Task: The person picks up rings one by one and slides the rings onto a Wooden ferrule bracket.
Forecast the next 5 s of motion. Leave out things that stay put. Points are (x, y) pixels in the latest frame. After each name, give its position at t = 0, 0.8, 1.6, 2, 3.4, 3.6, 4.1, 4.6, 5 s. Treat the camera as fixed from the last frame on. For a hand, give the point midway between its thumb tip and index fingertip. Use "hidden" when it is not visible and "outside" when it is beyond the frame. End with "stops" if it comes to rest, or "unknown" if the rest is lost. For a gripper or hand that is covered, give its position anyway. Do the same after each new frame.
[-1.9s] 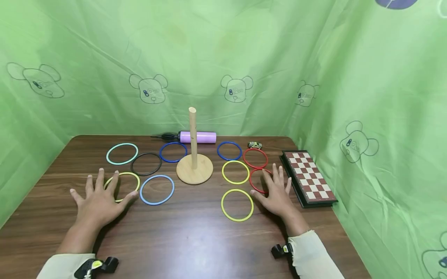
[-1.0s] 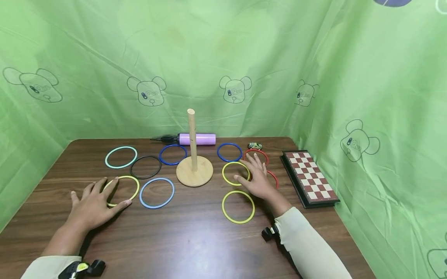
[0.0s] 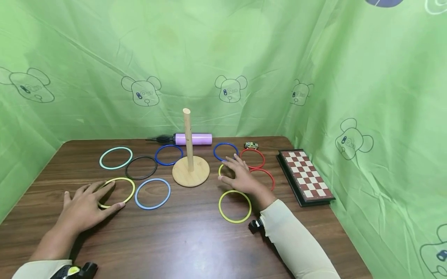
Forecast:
yellow plastic ring: (116, 193) (123, 175) (144, 161) (148, 161) (156, 150) (156, 142) (164, 122) (176, 118) (180, 130)
left hand: (115, 193) (122, 177) (144, 163) (149, 162) (156, 151) (155, 143) (163, 122) (174, 117) (176, 127)
right hand: (219, 170) (210, 176) (205, 175) (203, 171) stops

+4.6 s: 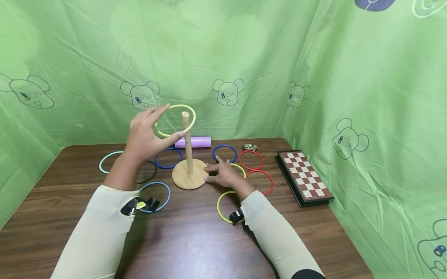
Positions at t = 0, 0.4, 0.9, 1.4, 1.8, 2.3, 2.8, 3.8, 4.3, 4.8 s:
yellow plastic ring: (175, 121) (179, 133) (181, 147) (185, 162) (187, 168) (189, 170) stops
left hand: (173, 120) (176, 130) (179, 144) (183, 160) (184, 166) (185, 169) (186, 171) (180, 170) (159, 171) (141, 170)

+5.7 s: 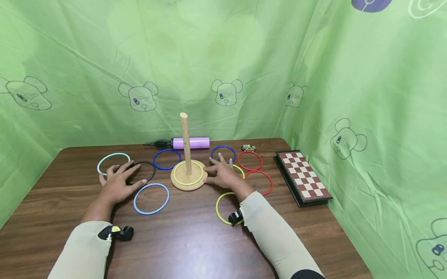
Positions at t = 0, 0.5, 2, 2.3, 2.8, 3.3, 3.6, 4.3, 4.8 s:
black plastic ring: (140, 173) (140, 173) (139, 173) (139, 173) (138, 172) (138, 169) (139, 165) (142, 149) (143, 134)
left hand: (139, 173) (139, 173) (138, 171) (136, 170) (135, 173) (135, 170) (138, 166) (141, 151) (140, 137)

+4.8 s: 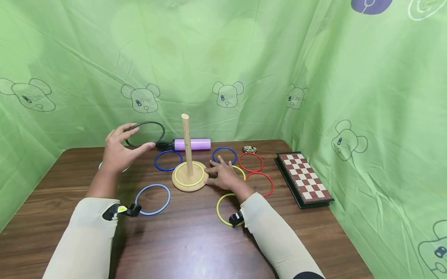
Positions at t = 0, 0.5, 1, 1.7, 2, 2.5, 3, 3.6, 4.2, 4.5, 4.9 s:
black plastic ring: (145, 135) (149, 125) (155, 113) (176, 127) (179, 139) (183, 155) (187, 166) (189, 171) stops
left hand: (142, 137) (147, 127) (154, 115) (172, 128) (175, 140) (180, 156) (184, 165) (186, 169) (186, 173) stops

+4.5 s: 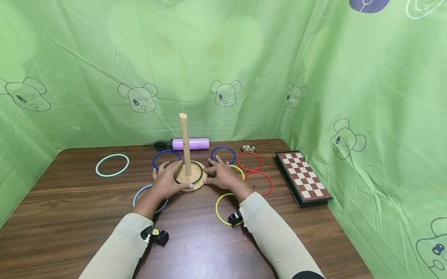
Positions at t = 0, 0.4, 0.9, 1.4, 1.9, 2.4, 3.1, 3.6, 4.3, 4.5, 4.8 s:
left hand: (185, 173) (186, 173) (178, 170) (159, 164) (135, 161) (125, 164) (119, 163) (118, 163) (116, 164) (116, 163) (117, 160)

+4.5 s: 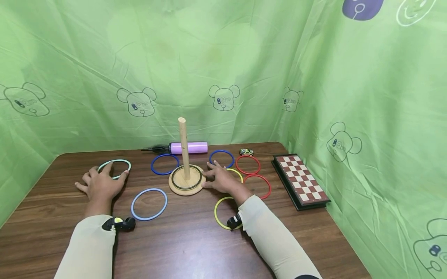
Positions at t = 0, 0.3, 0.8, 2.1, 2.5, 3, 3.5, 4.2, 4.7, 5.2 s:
mint green plastic ring: (114, 170) (115, 166) (115, 158) (134, 136) (139, 123) (159, 117) (173, 124) (179, 148) (182, 161) (185, 171)
left hand: (114, 167) (116, 164) (116, 157) (134, 139) (139, 126) (158, 122) (172, 127) (175, 149) (178, 162) (181, 172)

